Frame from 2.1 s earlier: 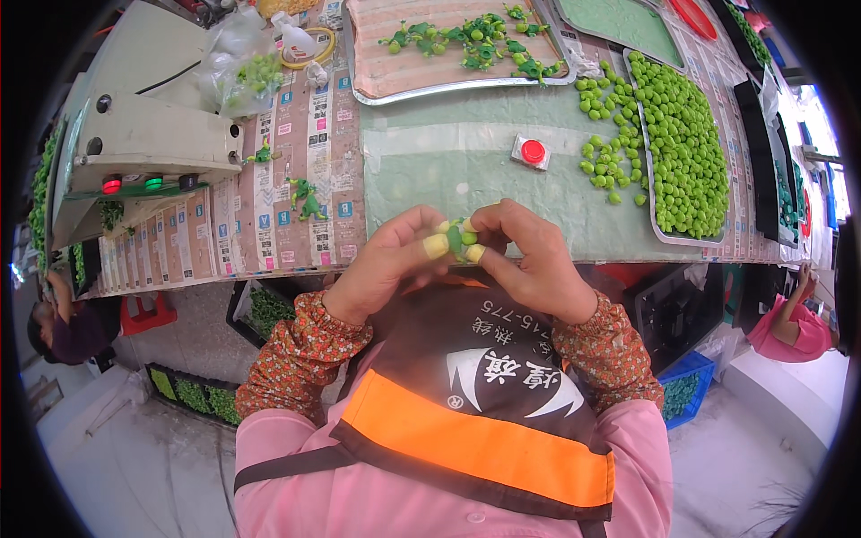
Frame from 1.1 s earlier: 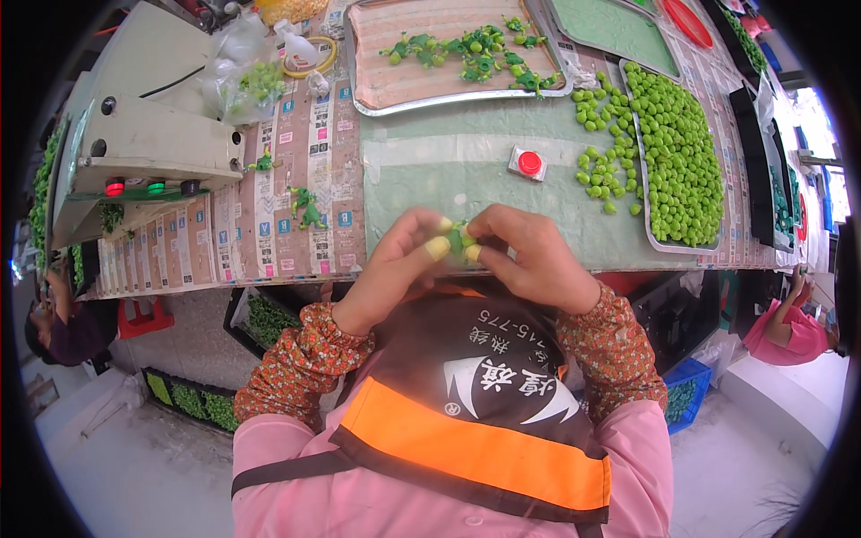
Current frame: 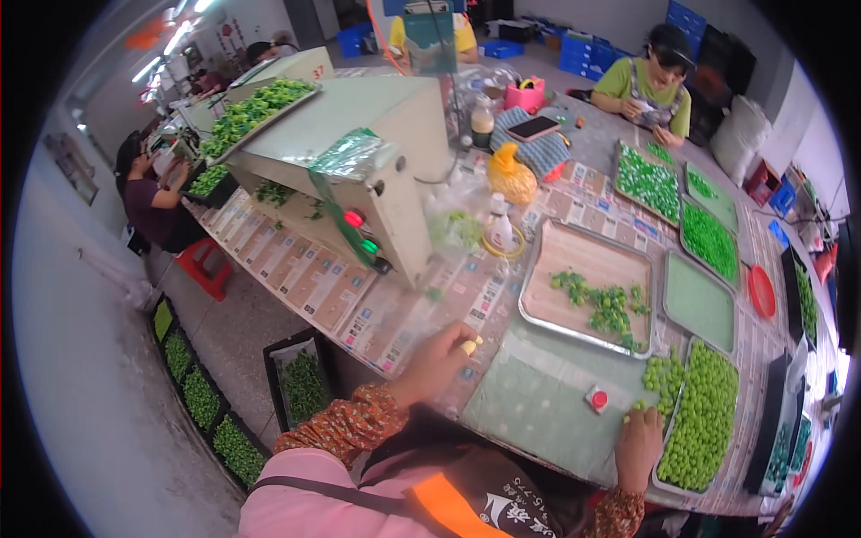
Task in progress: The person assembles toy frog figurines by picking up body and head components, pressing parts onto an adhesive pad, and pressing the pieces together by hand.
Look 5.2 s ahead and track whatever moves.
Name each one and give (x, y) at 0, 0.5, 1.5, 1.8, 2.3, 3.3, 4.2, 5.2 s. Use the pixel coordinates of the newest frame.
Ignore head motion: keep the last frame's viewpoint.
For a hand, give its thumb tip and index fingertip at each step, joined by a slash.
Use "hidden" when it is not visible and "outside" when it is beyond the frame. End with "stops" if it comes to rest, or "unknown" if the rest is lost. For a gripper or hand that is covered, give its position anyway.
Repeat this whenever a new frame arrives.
dark green frog body: (451, 331) (451, 331) (451, 331) (477, 357) (474, 337) (522, 394) (536, 417) (534, 431)
light green frog head: hidden hidden hidden (613, 417) (611, 408) (601, 394) (544, 422) (539, 435)
left hand: (471, 349)/(474, 342) (439, 337)/(440, 312) (463, 351)/(466, 328) (468, 356)/(466, 343) (466, 337)/(465, 324) (514, 394)/(515, 387) (524, 420)/(526, 409) (522, 428)/(522, 435)
right hand: (629, 424)/(633, 417) (623, 424)/(631, 413) (609, 435)/(615, 420) (611, 426)/(621, 414) (613, 416)/(619, 406) (604, 402)/(607, 395) (545, 433)/(552, 425) (539, 447)/(544, 435)

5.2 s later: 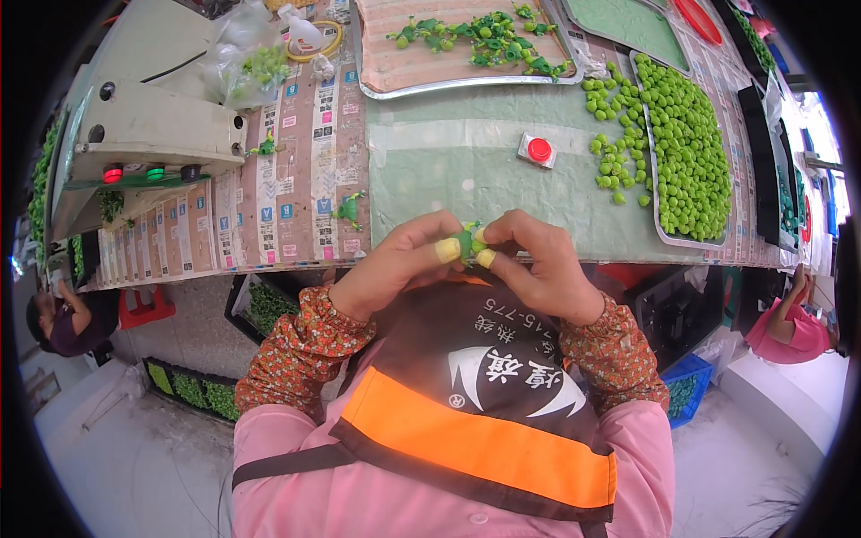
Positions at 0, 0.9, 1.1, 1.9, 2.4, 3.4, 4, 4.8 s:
dark green frog body: (467, 243) (493, 56) hidden hidden hidden hidden hidden hidden
dark green frog body: (348, 208) (348, 208) (348, 208) (348, 208) (342, 210) (347, 200) (367, 192) (444, 227)
light green frog head: (478, 243) (513, 56) hidden hidden hidden hidden hidden hidden
light green frog head: hidden hidden hidden (585, 149) (569, 191) (547, 154) (544, 152) (462, 229)
left hand: (453, 243)/(461, 250) (426, 211)/(435, 204) (403, 211)/(415, 207) (313, 191)/(313, 179) (345, 233)/(335, 197) (343, 211)/(338, 185) (363, 194)/(372, 175) (439, 235)/(437, 216)
right hand: (491, 256)/(489, 238) (535, 87)/(531, 60) (596, 91)/(594, 77) (595, 158)/(595, 142) (580, 202)/(580, 185) (561, 166)/(552, 147) (556, 166)/(549, 148) (483, 246)/(476, 228)

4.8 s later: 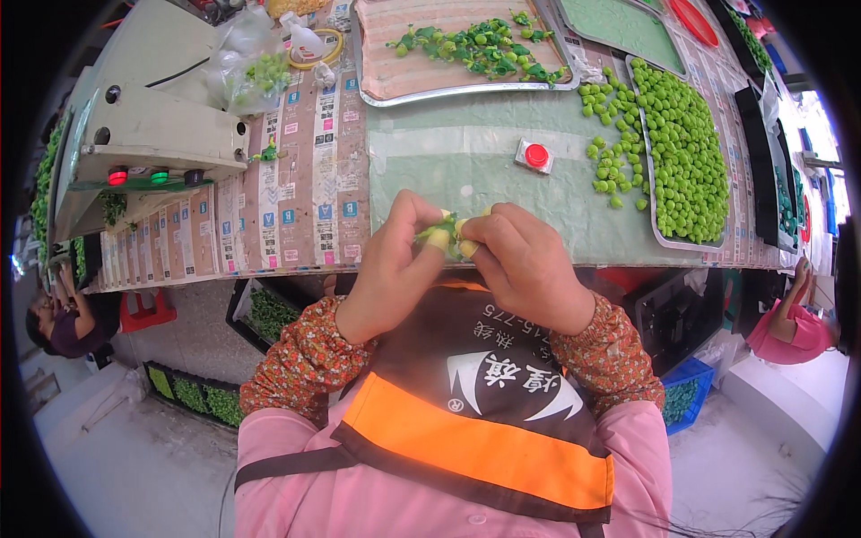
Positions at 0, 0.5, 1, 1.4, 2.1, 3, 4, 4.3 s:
dark green frog body: (443, 231) (465, 233) (461, 244) (464, 252) (463, 187) hidden hidden hidden
light green frog head: (460, 234) (474, 234) (472, 244) (475, 251) (479, 184) hidden hidden hidden
left hand: (438, 240)/(435, 221) (446, 244)/(444, 219) (448, 243)/(453, 248) (454, 250)/(456, 253) (426, 219)/(438, 214) (301, 180)/(310, 170) (282, 171)/(268, 158) (290, 169)/(285, 146)
right hand: (481, 250)/(474, 233) (479, 248)/(483, 225) (490, 258)/(484, 234) (488, 263)/(485, 248) (493, 196)/(491, 182) (603, 163)/(597, 148) (580, 202)/(584, 187) (581, 195)/(580, 178)

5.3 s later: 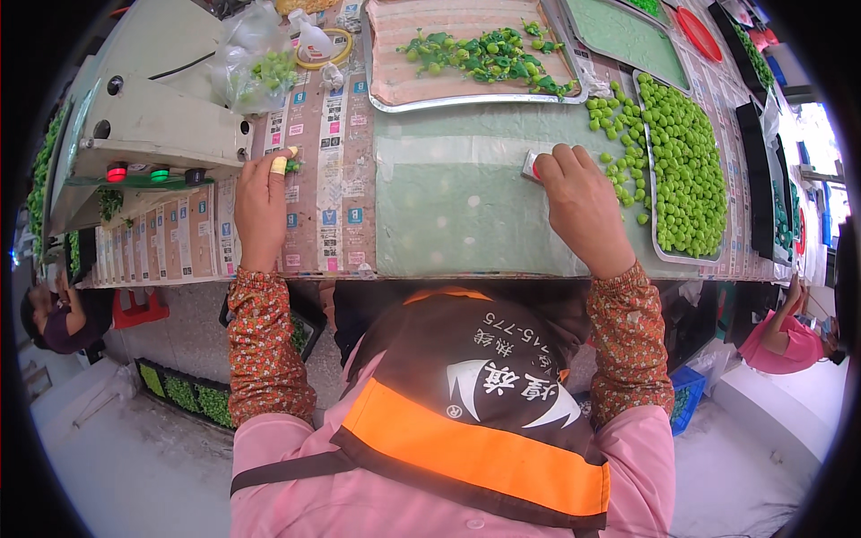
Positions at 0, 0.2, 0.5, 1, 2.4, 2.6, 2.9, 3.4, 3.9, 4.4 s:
dark green frog body: (291, 164) (293, 172) (311, 181) (328, 189) (451, 243) (456, 247) (456, 254) (474, 251) (474, 256) (476, 259)
light green frog head: (560, 184) (556, 181) (550, 176) (545, 184) (471, 245) (472, 247) (467, 253) (485, 250) (483, 256) (484, 259)
left hand: (280, 167)/(285, 153) (283, 172)/(289, 159) (302, 189)/(292, 160) (321, 190)/(315, 180) (442, 243)/(434, 237) (444, 246)/(435, 236) (444, 251)/(434, 241) (451, 240)/(449, 238) (462, 254)/(463, 259) (467, 261)/(468, 265)
right hand: (557, 185)/(547, 171) (559, 183)/(551, 170) (564, 186)/(557, 170) (555, 197)/(552, 181) (490, 262)/(484, 247) (488, 265)/(483, 250) (483, 269)/(482, 255) (495, 262)/(494, 241) (494, 268)/(493, 249) (495, 273)/(495, 262)

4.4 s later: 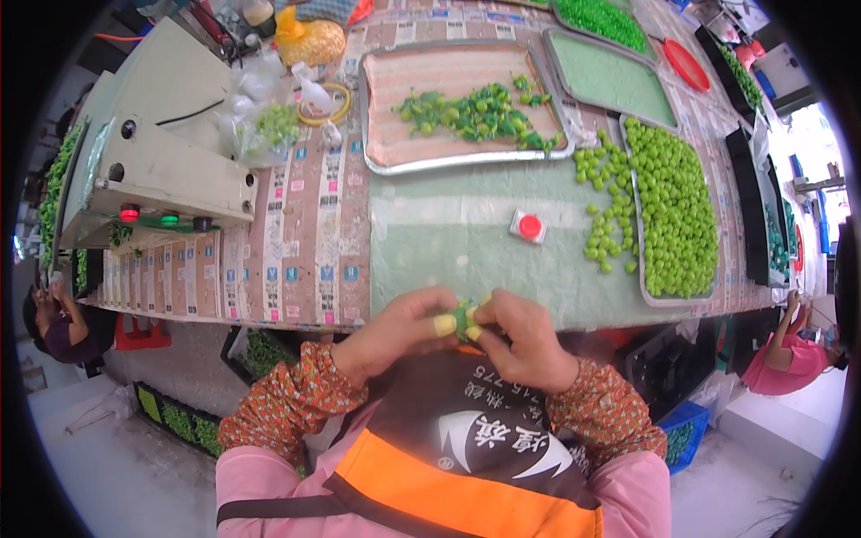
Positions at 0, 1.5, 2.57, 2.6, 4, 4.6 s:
left hand: (455, 319)/(458, 323) outside outside outside (285, 503)/(272, 492) (252, 357)/(250, 343)
right hand: (483, 329)/(482, 320) (569, 236)/(564, 226) (579, 207)/(574, 190) (578, 203)/(573, 186) (567, 225)/(561, 213) (575, 227)/(569, 215)

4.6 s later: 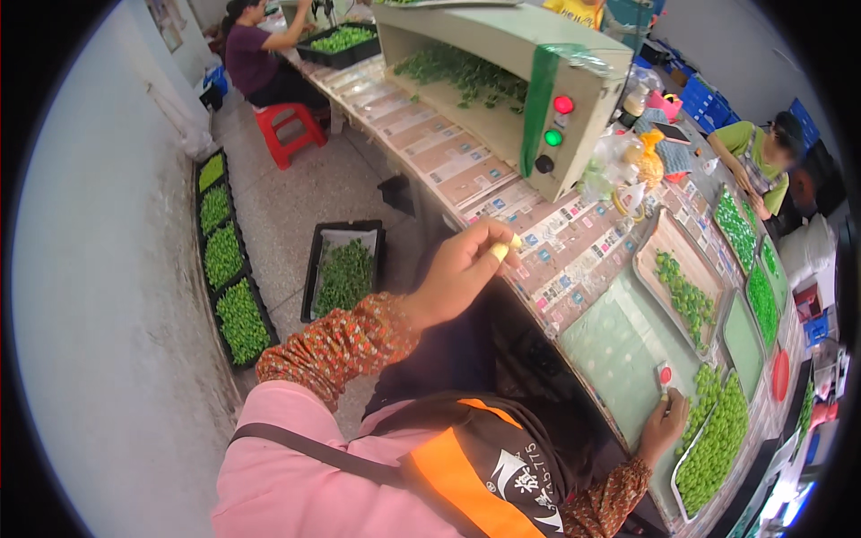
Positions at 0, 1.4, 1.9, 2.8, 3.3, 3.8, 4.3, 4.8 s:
left hand: (503, 252)/(512, 245) (500, 343)/(503, 331) (454, 341)/(460, 334) (377, 247)/(376, 241) (345, 268)/(343, 265) (332, 273)/(332, 274) (342, 271)/(342, 273) (350, 263)/(350, 266)
right hand: (667, 401)/(671, 391) (687, 401)/(691, 393) (678, 398)/(687, 384) (486, 355)/(475, 335) (498, 311)/(505, 297) (515, 308)/(517, 296) (509, 300)/(516, 290) (504, 297)/(515, 289)

